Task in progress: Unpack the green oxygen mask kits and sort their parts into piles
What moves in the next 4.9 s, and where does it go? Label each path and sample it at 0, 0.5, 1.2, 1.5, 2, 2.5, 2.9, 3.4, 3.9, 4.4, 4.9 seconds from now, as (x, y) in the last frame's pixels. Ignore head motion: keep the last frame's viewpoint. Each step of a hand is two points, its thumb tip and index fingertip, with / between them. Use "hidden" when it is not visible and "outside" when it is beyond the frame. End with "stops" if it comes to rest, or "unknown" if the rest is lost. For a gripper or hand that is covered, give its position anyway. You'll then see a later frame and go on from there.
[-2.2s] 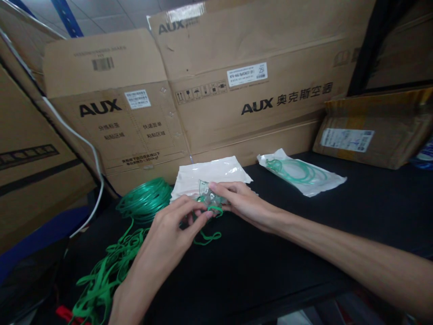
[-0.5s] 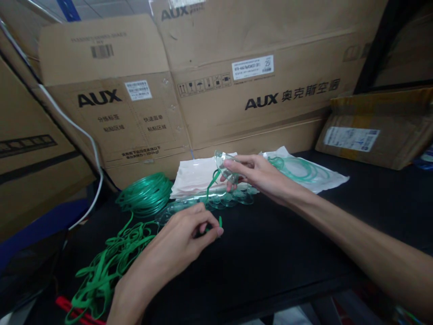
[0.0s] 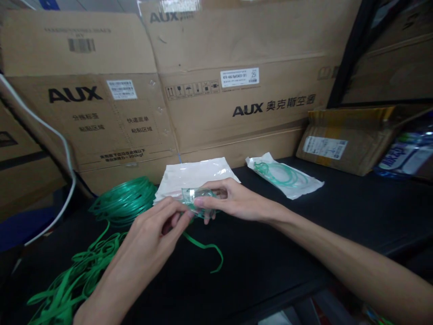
clear green oxygen mask: (198, 200) (205, 188) (203, 187) (207, 180) (204, 190) (202, 205) (194, 208) (197, 206) (195, 203) (192, 204) (195, 208)
green elastic strap: (203, 246) (199, 244) (214, 254) (191, 225) (121, 252) (125, 252) hidden hidden hidden hidden hidden
left hand: (193, 213)/(188, 225) (193, 216)/(190, 227) (217, 261)/(216, 254) (184, 231)/(184, 236) (118, 248)/(110, 250) (133, 234)/(136, 235) (149, 210)/(165, 226) (182, 201)/(191, 203) (183, 203)/(188, 199) (184, 205)/(183, 200) (185, 204)/(183, 199)
right hand: (192, 204)/(192, 210) (198, 191)/(197, 195) (197, 190)/(200, 197) (199, 182)/(205, 191) (197, 192)/(200, 201) (191, 212)/(191, 209) (191, 216)/(189, 203) (192, 218)/(185, 198) (192, 210)/(180, 190) (192, 205)/(182, 192) (191, 205)/(178, 198)

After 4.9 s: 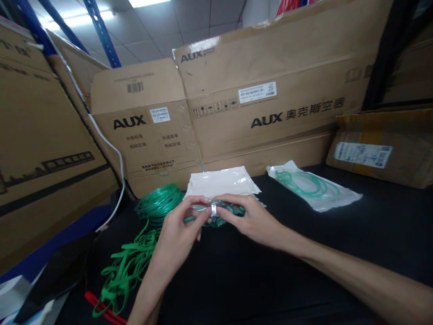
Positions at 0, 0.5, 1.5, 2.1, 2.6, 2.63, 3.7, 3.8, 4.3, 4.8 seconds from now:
clear green oxygen mask: (218, 212) (222, 209) (224, 215) (220, 219) (220, 211) (220, 211) (228, 213) (227, 213) (227, 217) (223, 213)
metal nose clip: (214, 210) (216, 202) (217, 207) (217, 213) (209, 211) (208, 211) (181, 257) (179, 263) (173, 269) hidden
left hand: (209, 208)/(208, 204) (214, 210)/(217, 212) (216, 212)/(218, 215) (220, 222)/(221, 203) (213, 215)/(213, 201) (213, 216)/(213, 201) (186, 270)/(187, 247) (181, 277)/(185, 250) (175, 275)/(176, 253) (205, 214)/(207, 219)
right hand: (215, 210)/(204, 203) (217, 205)/(209, 195) (220, 208)/(207, 206) (219, 204)/(218, 221) (217, 218)/(211, 205) (217, 217)/(211, 205) (223, 216)/(218, 211) (222, 217)/(218, 211) (219, 222)/(215, 214) (221, 227)/(210, 209)

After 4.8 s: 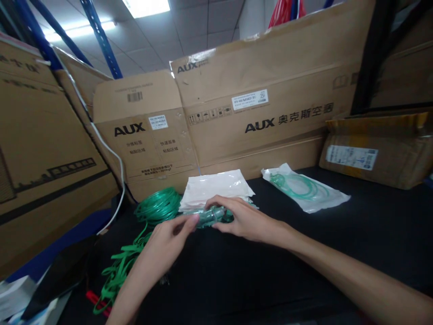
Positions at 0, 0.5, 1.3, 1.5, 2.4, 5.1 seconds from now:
clear green oxygen mask: (215, 215) (242, 186) (257, 202) (257, 204) (255, 208) (255, 208)
white and clear plastic pouch: (305, 189) (305, 189) (305, 189) (305, 189) (305, 189) (252, 190)
coil of green tubing: (303, 187) (303, 187) (303, 187) (303, 187) (303, 187) (275, 192)
clear green oxygen mask: (279, 181) (279, 181) (279, 181) (279, 181) (279, 181) (248, 190)
left hand: (199, 216)/(202, 220) (212, 215)/(215, 214) (225, 234)/(225, 213) (225, 234)/(226, 213) (223, 228)/(225, 213) (212, 177)/(214, 182)
right hand: (214, 228)/(203, 211) (242, 191)/(236, 178) (257, 206)/(250, 196) (256, 209)/(249, 199) (324, 190)/(324, 198) (311, 200)/(286, 194)

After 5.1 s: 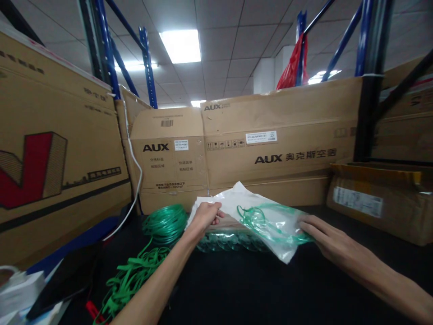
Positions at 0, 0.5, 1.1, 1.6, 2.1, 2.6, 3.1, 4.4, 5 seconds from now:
white and clear plastic pouch: (260, 219) (223, 209) (227, 208) (228, 210) (226, 212) (223, 212) (234, 210) (223, 212) (223, 212)
coil of green tubing: (282, 225) (278, 245) (270, 278) (271, 289) (268, 289) (268, 289) (268, 289) (265, 289) (262, 291)
clear green oxygen mask: (255, 218) (251, 238) (243, 273) (244, 281) (244, 281) (244, 281) (244, 281) (239, 300) (244, 303)
green elastic strap: (246, 216) (239, 237) (229, 273) (238, 300) (238, 300) (238, 300) (238, 300) outside outside
left hand: (223, 201)/(223, 206) (206, 208)/(201, 227) (221, 221)/(219, 213) (222, 217)/(219, 212) (228, 215)/(221, 208) (249, 219)/(246, 212) (228, 214)/(225, 208) (253, 300)/(255, 298) (250, 302)/(252, 311)

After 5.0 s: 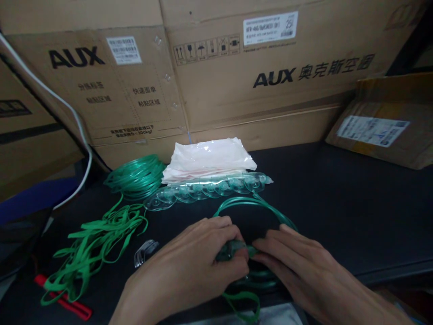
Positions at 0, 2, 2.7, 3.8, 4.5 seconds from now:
coil of green tubing: (254, 235) (292, 230) (245, 220) (293, 194) (284, 200)
clear green oxygen mask: (233, 251) (201, 246) stops
green elastic strap: (244, 304) (205, 266) hidden (219, 268) (219, 268)
left hand: (242, 254)/(244, 261) (208, 216)/(214, 216) (229, 211)/(208, 164) (275, 182)/(288, 167) (272, 176)/(274, 173)
right hand: (275, 269)/(251, 255) (350, 216)/(320, 206) (271, 193)/(244, 205) (301, 172)/(299, 192) (288, 179)/(294, 205)

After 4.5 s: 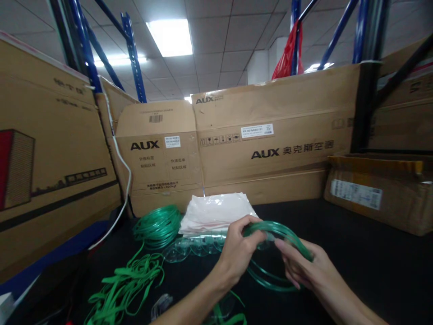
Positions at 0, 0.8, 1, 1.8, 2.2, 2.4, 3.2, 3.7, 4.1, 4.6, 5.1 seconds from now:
coil of green tubing: (276, 255) (188, 221) (165, 215) (156, 221) stops
clear green oxygen mask: (223, 307) (223, 307) (223, 307) (223, 307) (216, 269) (212, 260) (223, 238) (224, 235) (224, 236) (236, 227) (224, 238)
green elastic strap: (230, 316) (230, 316) (230, 316) (230, 316) (202, 288) (203, 274) (216, 261) (198, 253) (207, 271) (200, 272) (209, 284)
left hand: (266, 234)/(268, 232) (184, 193)/(184, 196) (159, 190)/(159, 191) (195, 269)/(198, 258) (202, 280)/(208, 269) (201, 254)/(209, 254) (216, 256)/(216, 247) (199, 245)/(204, 245) (219, 250)/(219, 240) (206, 239)/(205, 247) (213, 241)/(215, 248)
right hand: (276, 237)/(288, 262) (192, 203)/(202, 213) (171, 209)/(174, 212) (208, 295)/(209, 273) (220, 294)/(213, 261) (215, 283)/(210, 262) (218, 230)/(224, 235) (217, 239)/(225, 239) (217, 242)/(221, 238) (226, 224)/(231, 226) (222, 242)/(224, 236)

